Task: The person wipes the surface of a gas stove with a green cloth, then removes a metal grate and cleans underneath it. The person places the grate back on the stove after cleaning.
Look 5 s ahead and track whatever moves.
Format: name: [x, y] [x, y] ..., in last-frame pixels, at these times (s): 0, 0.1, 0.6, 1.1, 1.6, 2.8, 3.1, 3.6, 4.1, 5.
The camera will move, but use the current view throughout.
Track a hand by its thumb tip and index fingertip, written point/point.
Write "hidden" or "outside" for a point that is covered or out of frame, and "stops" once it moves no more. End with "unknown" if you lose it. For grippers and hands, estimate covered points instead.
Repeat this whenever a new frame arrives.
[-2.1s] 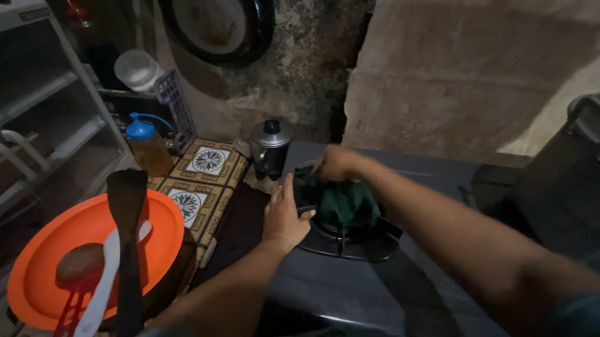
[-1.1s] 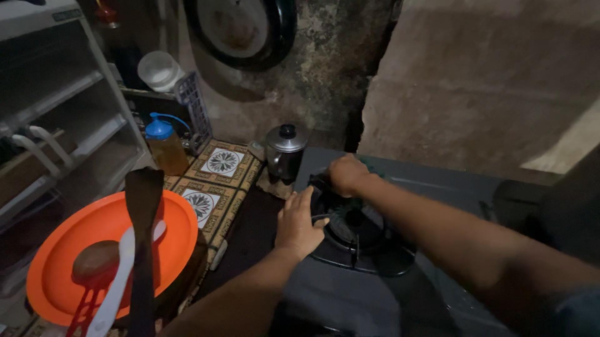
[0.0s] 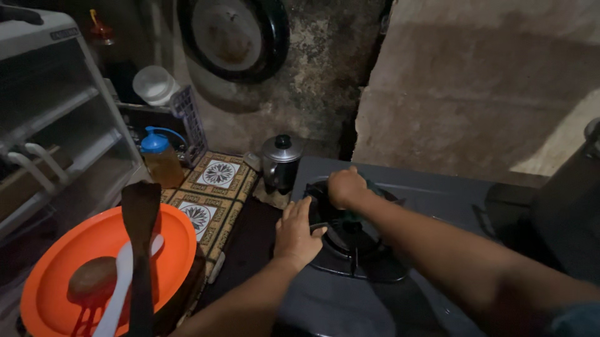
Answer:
green cloth: [356, 201] [343, 205] [359, 198] [386, 194] [384, 199] [392, 206] [403, 207] [403, 211] [406, 210] [416, 213]
left hand: [322, 229]/[307, 196] [322, 229]/[308, 197] [321, 228]/[307, 197] [322, 229]/[310, 203] [321, 230]/[311, 205] stops
right hand: [339, 194]/[338, 185] [344, 199]/[336, 195] [351, 182]/[342, 173] [380, 185]/[362, 185] [379, 187]/[369, 185] [388, 192]/[372, 189] [387, 198]/[382, 196] [386, 202]/[380, 203] [386, 195]/[382, 194] [397, 188]/[389, 192]

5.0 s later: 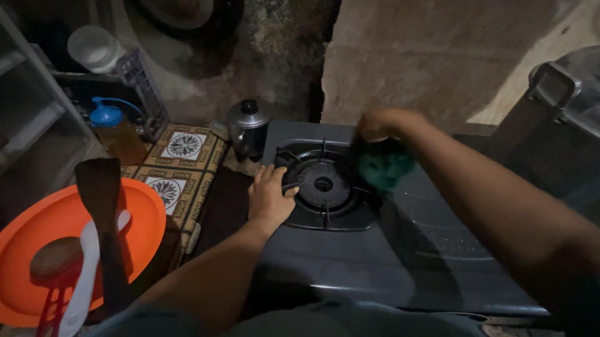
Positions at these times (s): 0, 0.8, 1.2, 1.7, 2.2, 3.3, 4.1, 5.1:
green cloth: [382, 166] [321, 226] [325, 210] [303, 211] [312, 208] [367, 198] [407, 198] [415, 172]
left hand: [295, 190]/[283, 168] [292, 191]/[283, 167] [292, 192]/[278, 160] [280, 199]/[271, 154] [289, 196]/[270, 155] [294, 194]/[276, 159] [292, 193]/[281, 164] [290, 193]/[280, 165]
right hand: [364, 143]/[357, 148] [313, 206]/[312, 198] [308, 187]/[298, 178] [302, 191]/[280, 181] [309, 185]/[305, 174] [384, 188]/[366, 162] [413, 213]/[408, 189] [424, 172]/[428, 174]

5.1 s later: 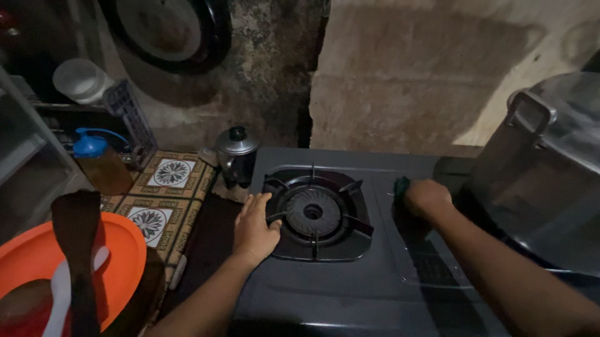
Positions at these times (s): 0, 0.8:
green cloth: [403, 194] [420, 239]
right hand: [412, 194]/[416, 196] [430, 235]/[437, 241]

